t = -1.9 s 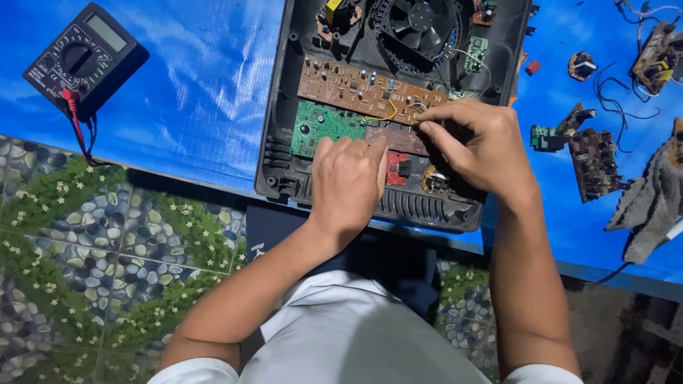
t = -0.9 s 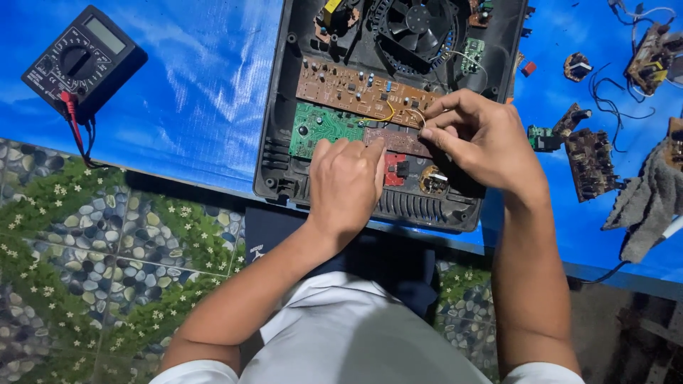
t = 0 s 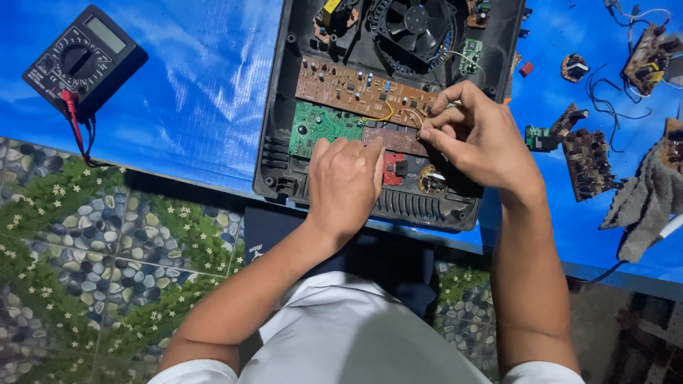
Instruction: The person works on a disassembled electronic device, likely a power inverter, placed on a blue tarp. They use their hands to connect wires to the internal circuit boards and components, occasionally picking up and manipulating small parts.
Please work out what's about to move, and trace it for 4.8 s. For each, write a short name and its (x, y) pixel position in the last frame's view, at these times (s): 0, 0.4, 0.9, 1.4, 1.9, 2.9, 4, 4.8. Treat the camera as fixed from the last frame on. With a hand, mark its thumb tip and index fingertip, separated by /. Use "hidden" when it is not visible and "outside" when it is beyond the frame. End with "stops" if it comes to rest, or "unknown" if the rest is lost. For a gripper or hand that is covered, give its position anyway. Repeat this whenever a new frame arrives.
right hand: (430, 133)/(433, 111) (432, 133)/(440, 109) (428, 134)/(436, 107) (431, 132)/(438, 104) (426, 131)/(436, 104) (429, 135)/(437, 107) (421, 128)/(412, 120) (423, 128)/(417, 124)

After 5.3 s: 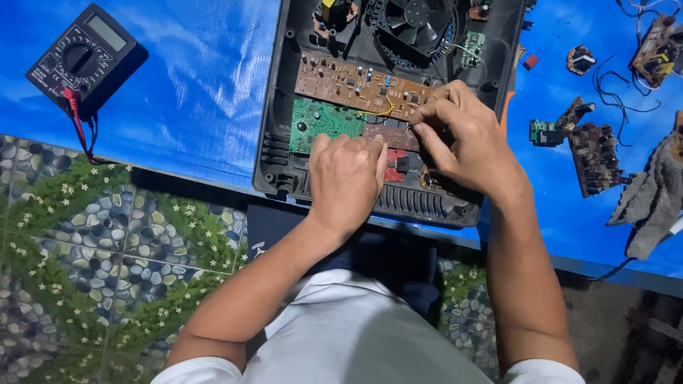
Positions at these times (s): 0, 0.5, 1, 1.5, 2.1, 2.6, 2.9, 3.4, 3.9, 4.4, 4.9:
left hand: (384, 140)/(382, 145) (386, 140)/(384, 145) (397, 141)/(386, 137) (395, 137)/(385, 135) (398, 136)/(386, 130) (398, 135)/(386, 126) (399, 137)/(387, 129) (400, 130)/(383, 134) (391, 134)/(380, 136) stops
right hand: (422, 125)/(418, 125) (417, 131)/(417, 127) (415, 132)/(414, 130) (416, 131)/(415, 129) (414, 131)/(419, 130) (414, 130)/(418, 131) (412, 129)/(417, 130) (411, 129)/(414, 128) (410, 132)/(411, 129) (409, 136)/(409, 132) (410, 139)/(408, 132)

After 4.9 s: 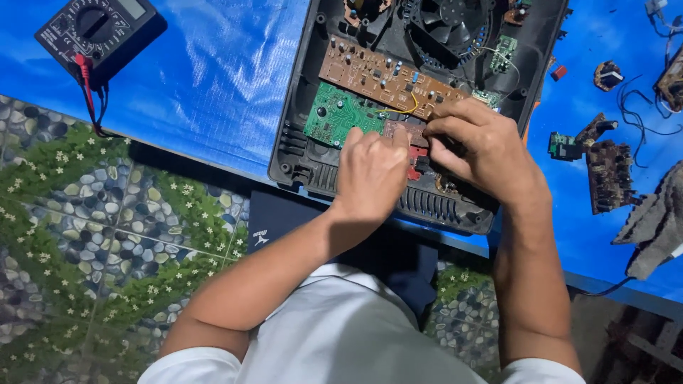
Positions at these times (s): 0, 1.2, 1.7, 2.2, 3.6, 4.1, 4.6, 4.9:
short white wire: hidden (431, 111) (443, 117) stops
thin black wire: (627, 111) (627, 111) (627, 111) (627, 111) (627, 111) (627, 111) (670, 110) outside
thin black wire: (652, 130) (652, 130) (652, 130) (652, 130) (652, 130) (672, 122) outside outside
left hand: (407, 135)/(401, 132) (406, 133)/(402, 136) (373, 157)/(379, 151) (219, 187)/(230, 223) (246, 225)/(246, 227) unknown
right hand: (430, 138)/(429, 131) (440, 138)/(427, 136) (464, 123)/(455, 99) (507, 171)/(525, 134) (520, 186)/(542, 156) (668, 110)/outside outside outside

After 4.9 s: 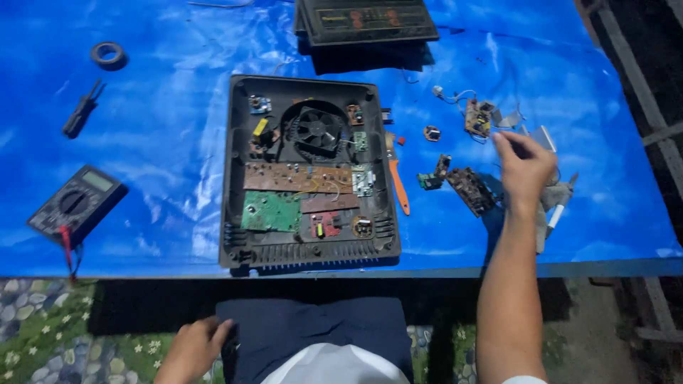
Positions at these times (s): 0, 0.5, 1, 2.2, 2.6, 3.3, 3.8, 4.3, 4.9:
thin black wire: (494, 144) (482, 216) hidden (354, 304) (328, 271) (321, 281) (316, 293) (305, 300) (303, 277)
thin black wire: (497, 141) (487, 214) hidden (357, 301) (333, 271) (322, 282) (317, 295) (308, 307) (309, 297)
left hand: (225, 328)/(220, 337) (298, 313)/(299, 291) (363, 297)/(363, 283) (316, 340)/(283, 359) (268, 287)/(275, 298) (273, 267)/(297, 279) (278, 260)/(285, 295) (263, 257)/(278, 290) (269, 248)/(272, 263)
right hand: (495, 139)/(503, 134) (487, 214)/(492, 209) (365, 306)/(366, 296) (377, 296)/(374, 290) (364, 276)/(362, 267) (336, 293)/(335, 290) (325, 308)/(321, 300) (320, 334)/(318, 330) (298, 276)/(285, 275)

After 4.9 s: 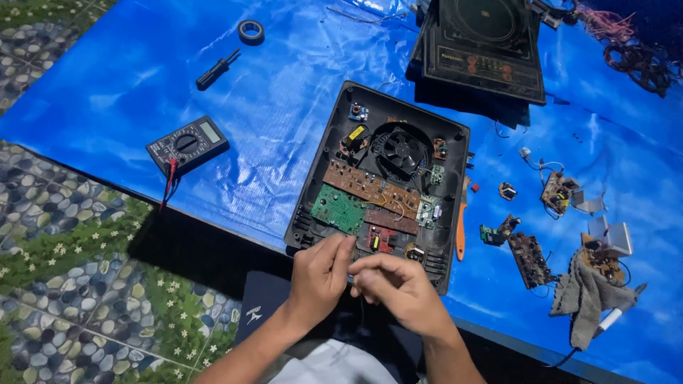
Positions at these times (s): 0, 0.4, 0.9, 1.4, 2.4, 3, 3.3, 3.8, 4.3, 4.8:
thin black wire: (357, 281) hidden hidden hidden (373, 99) (370, 97) (372, 97) hidden hidden hidden
thin black wire: (362, 301) hidden hidden hidden hidden hidden hidden hidden (406, 75) (607, 142)
left hand: (350, 243)/(347, 257) (335, 193)/(354, 196) (323, 156)/(351, 154) (298, 155)/(300, 144) (337, 96)/(343, 93) (347, 102)/(347, 109) (345, 108)/(346, 116) (351, 108)/(351, 106) (350, 94)/(351, 96) (265, 182)/(270, 174)
right hand: (364, 277)/(349, 272) (340, 240)/(335, 223) (338, 185)/(332, 185) (397, 110)/(393, 100) (386, 98)/(380, 94) (374, 99)/(373, 95) (376, 97)/(372, 94) (386, 96)/(383, 93) (406, 73)/(408, 69) (609, 153)/(606, 154)

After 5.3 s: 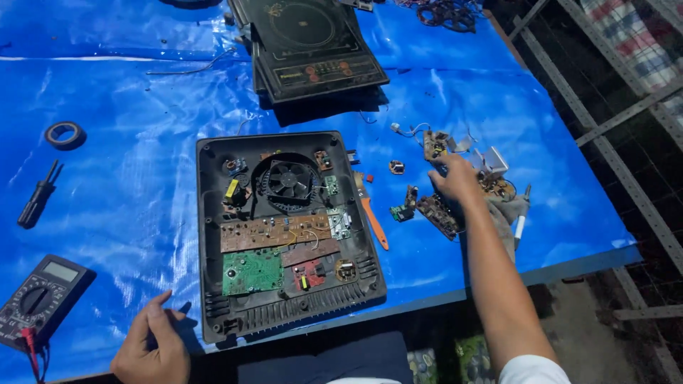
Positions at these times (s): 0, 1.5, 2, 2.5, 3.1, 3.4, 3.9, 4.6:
thin black wire: hidden hidden hidden (476, 214) (404, 317) (391, 322) (363, 321) (353, 324)
long white wire: (445, 163) (437, 144) (429, 165) (469, 262) (380, 333) (375, 336) (454, 273) (446, 237)
brown circuit board with yellow transformer and wires: (438, 145) (438, 119) stops
left hand: (155, 306)/(164, 298) (146, 333)/(162, 323) unknown
right hand: (433, 171)/(438, 161) (447, 145)/(443, 137) (438, 170)/(433, 164) (464, 225)/(464, 210) (390, 333)/(395, 322) (388, 334)/(384, 309) (453, 246)/(454, 231) (387, 321)/(375, 304)

